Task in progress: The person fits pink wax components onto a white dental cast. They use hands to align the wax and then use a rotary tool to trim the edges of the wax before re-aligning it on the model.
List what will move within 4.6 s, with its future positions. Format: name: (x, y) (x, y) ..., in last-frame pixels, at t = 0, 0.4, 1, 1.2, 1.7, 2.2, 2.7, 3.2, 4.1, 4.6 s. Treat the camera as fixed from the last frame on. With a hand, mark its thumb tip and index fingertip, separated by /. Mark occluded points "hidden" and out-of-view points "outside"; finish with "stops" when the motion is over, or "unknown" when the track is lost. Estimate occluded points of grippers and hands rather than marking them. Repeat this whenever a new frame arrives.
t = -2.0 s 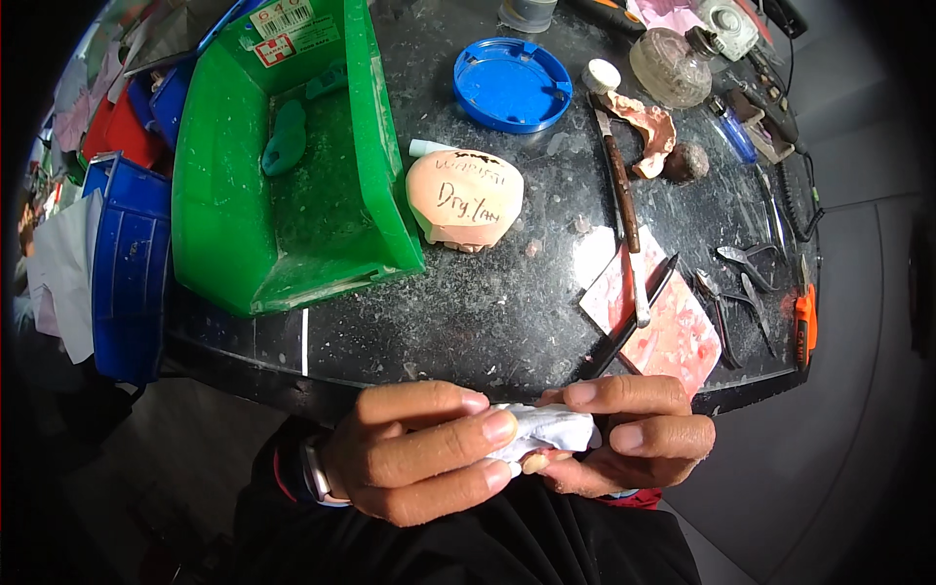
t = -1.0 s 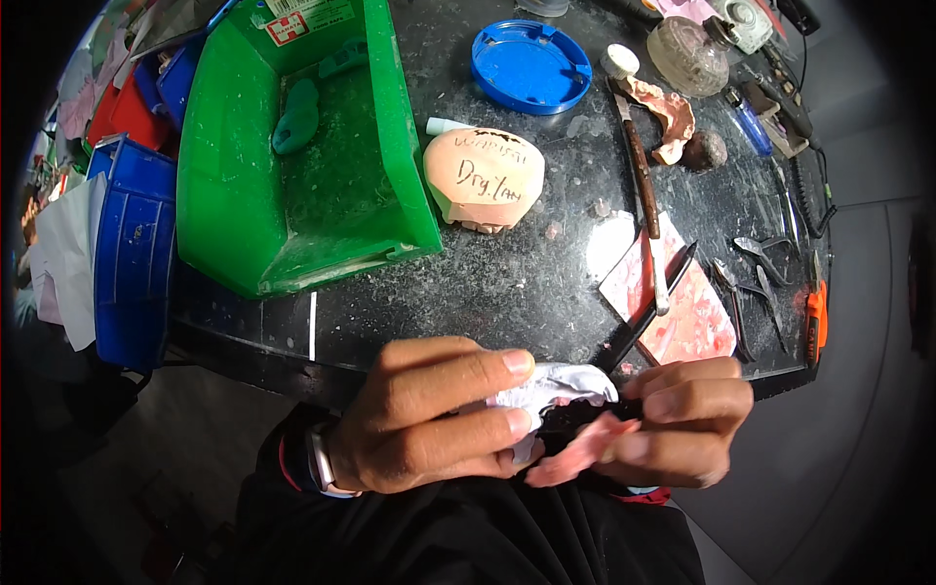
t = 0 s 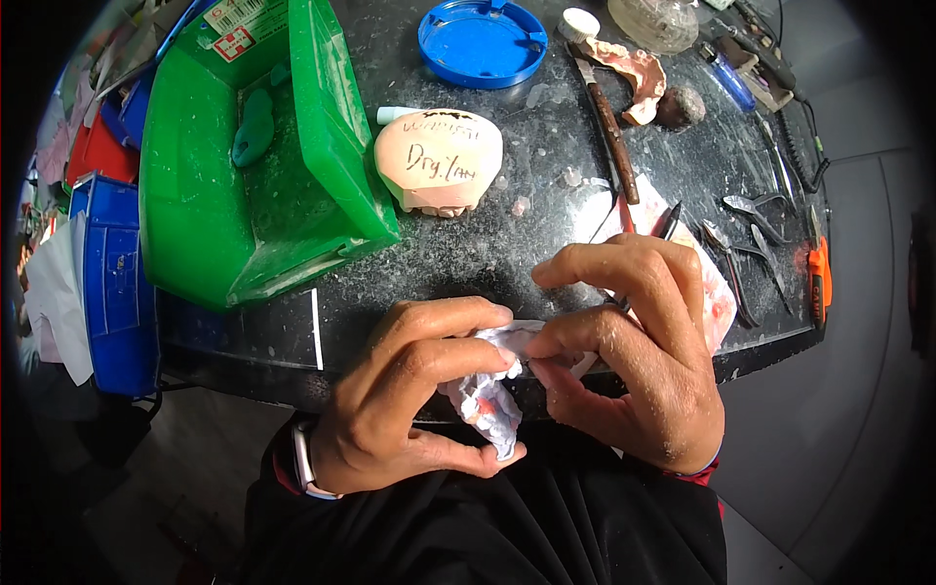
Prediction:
white dental cast: (490, 383) (496, 387) (486, 390) (479, 385) (495, 301) (495, 301) (495, 301) (495, 301) (498, 332) (545, 392)
small wire clasp: hidden hidden hidden hidden (603, 399) (609, 443) hidden hidden (565, 344) hidden
left hand: (514, 456)/(503, 360) (510, 451)/(509, 366) (515, 462)/(492, 366) (511, 464)/(473, 334) (571, 428)/(569, 401) (592, 410)/(601, 428) (565, 419)/(571, 415) (525, 409)/(537, 389) (510, 409)/(488, 252) (533, 451)/(545, 395)
right hand: (556, 366)/(552, 342) (552, 380)/(558, 367) (549, 373)/(559, 369) (545, 366)/(560, 358) (596, 407)/(620, 382) (601, 419)/(630, 427) (749, 269)/(759, 263) (574, 440)/(556, 443) (578, 342)/(654, 374) (572, 423)/(599, 407)

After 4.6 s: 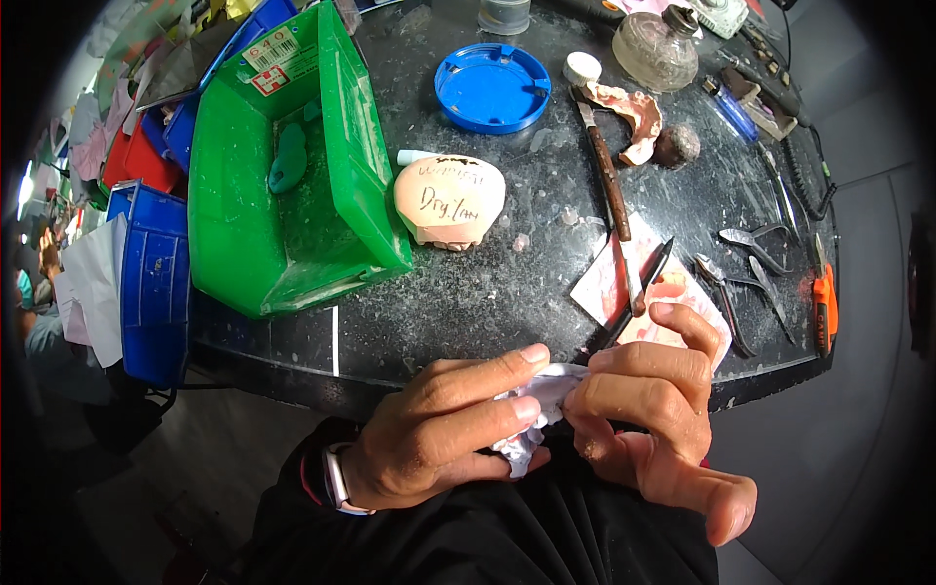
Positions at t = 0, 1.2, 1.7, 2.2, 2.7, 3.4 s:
white dental cast: (532, 407) (544, 447) (553, 454) (541, 448) (527, 439) (523, 439)
left hand: (525, 465)/(531, 409) (541, 472)/(526, 464) (544, 489)/(537, 467) (543, 493)/(535, 452) (544, 502)/(519, 420) (547, 506)/(516, 390)
right hand: (556, 437)/(581, 424) (568, 505)/(565, 456) (567, 496)/(587, 472) (555, 471)/(640, 464) (547, 427)/(563, 410) (533, 407)/(760, 352)

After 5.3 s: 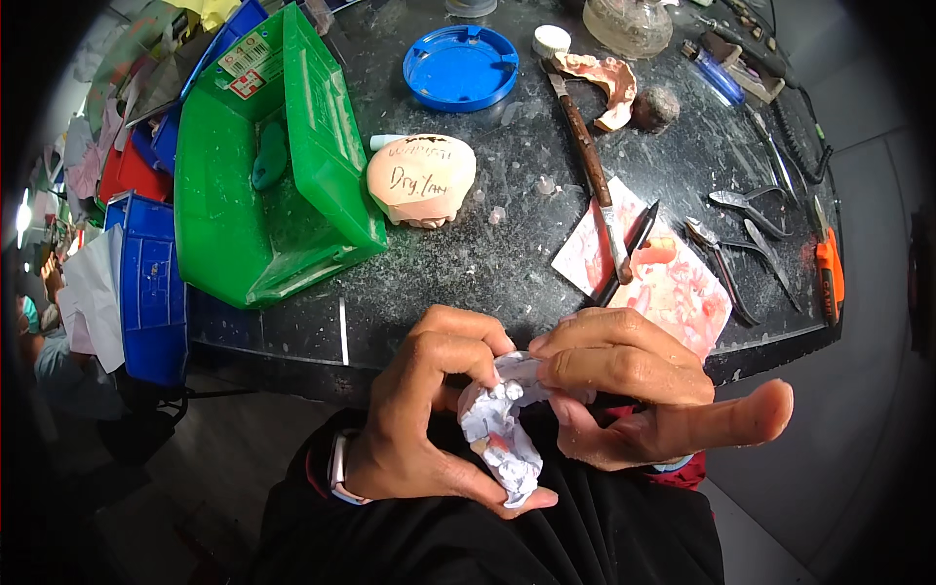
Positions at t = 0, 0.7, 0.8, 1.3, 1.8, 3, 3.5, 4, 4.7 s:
white dental cast: (502, 414) (505, 399) (506, 395) (497, 362) (516, 332) stops
small wire clasp: hidden hidden hidden hidden (599, 430) (644, 479) (644, 485) (642, 493) (561, 429)
dark-handled metal pliers: (715, 259) (715, 259) (715, 259) (715, 259) (715, 259) (667, 451) (670, 458) (668, 466) (714, 225)
left hand: (545, 489)/(501, 373) (544, 461)/(510, 371) (545, 459)/(507, 368) (535, 426)/(502, 317) (562, 435)/(562, 428) (612, 516)/(621, 510) (621, 517)/(631, 506) (617, 523)/(627, 512) (520, 457)/(538, 457)
right hand: (547, 398)/(593, 365) (564, 390)/(775, 325) (560, 377)/(775, 335) (561, 325)/(751, 277) (615, 415)/(755, 477) (639, 472)/(661, 423) (638, 467)/(665, 437) (646, 472)/(658, 440) (674, 384)/(679, 359)

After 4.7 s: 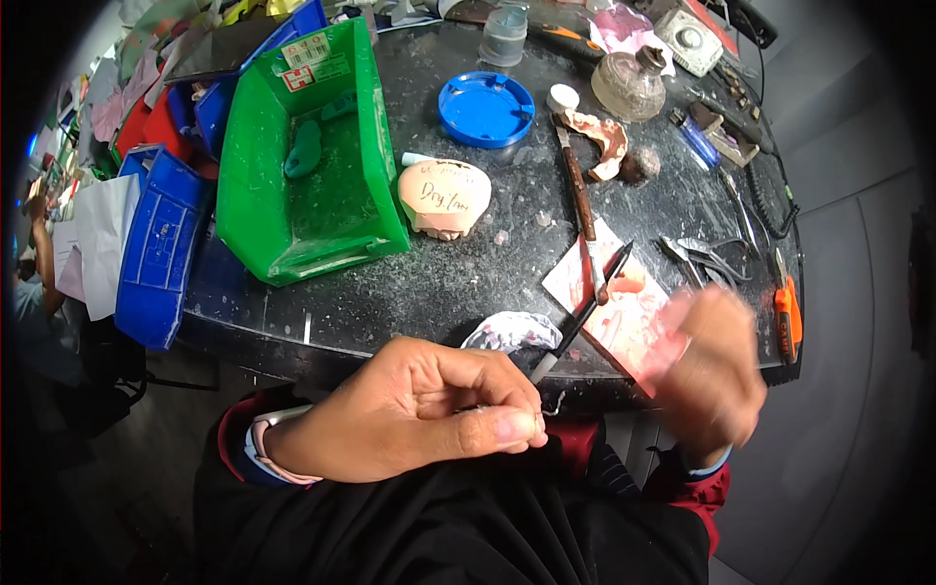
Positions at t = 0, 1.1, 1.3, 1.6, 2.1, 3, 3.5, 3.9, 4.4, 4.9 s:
white dental cast: (512, 332) (521, 356) (523, 356) (518, 359) (508, 366) (504, 376) (498, 380) (500, 385) (502, 383) (513, 384)
left hand: (519, 430)/(531, 435) (517, 454)/(506, 345) (516, 442)/(519, 359) (519, 452)/(502, 356) (519, 444)/(502, 379) (516, 474)/(499, 353) (515, 481)/(496, 352) (514, 480)/(501, 359) (511, 474)/(492, 367) (513, 467)/(504, 393)
right hand: (644, 380)/(649, 354) (537, 387)/(534, 355) (538, 395)/(533, 357) (538, 393)/(543, 360) (517, 396)/(521, 361) (518, 396)/(538, 353) (513, 398)/(539, 351) (509, 398)/(522, 361) (521, 404)/(526, 380) (517, 424)/(523, 397)

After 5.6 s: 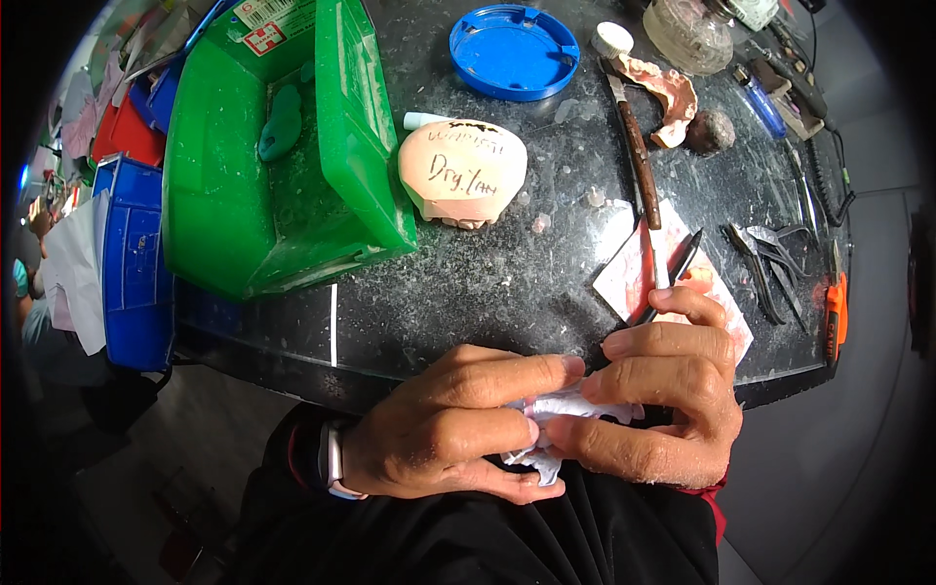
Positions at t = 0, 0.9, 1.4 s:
right hand: (566, 449)/(558, 432) (556, 459)/(576, 439) (545, 458)/(591, 428)

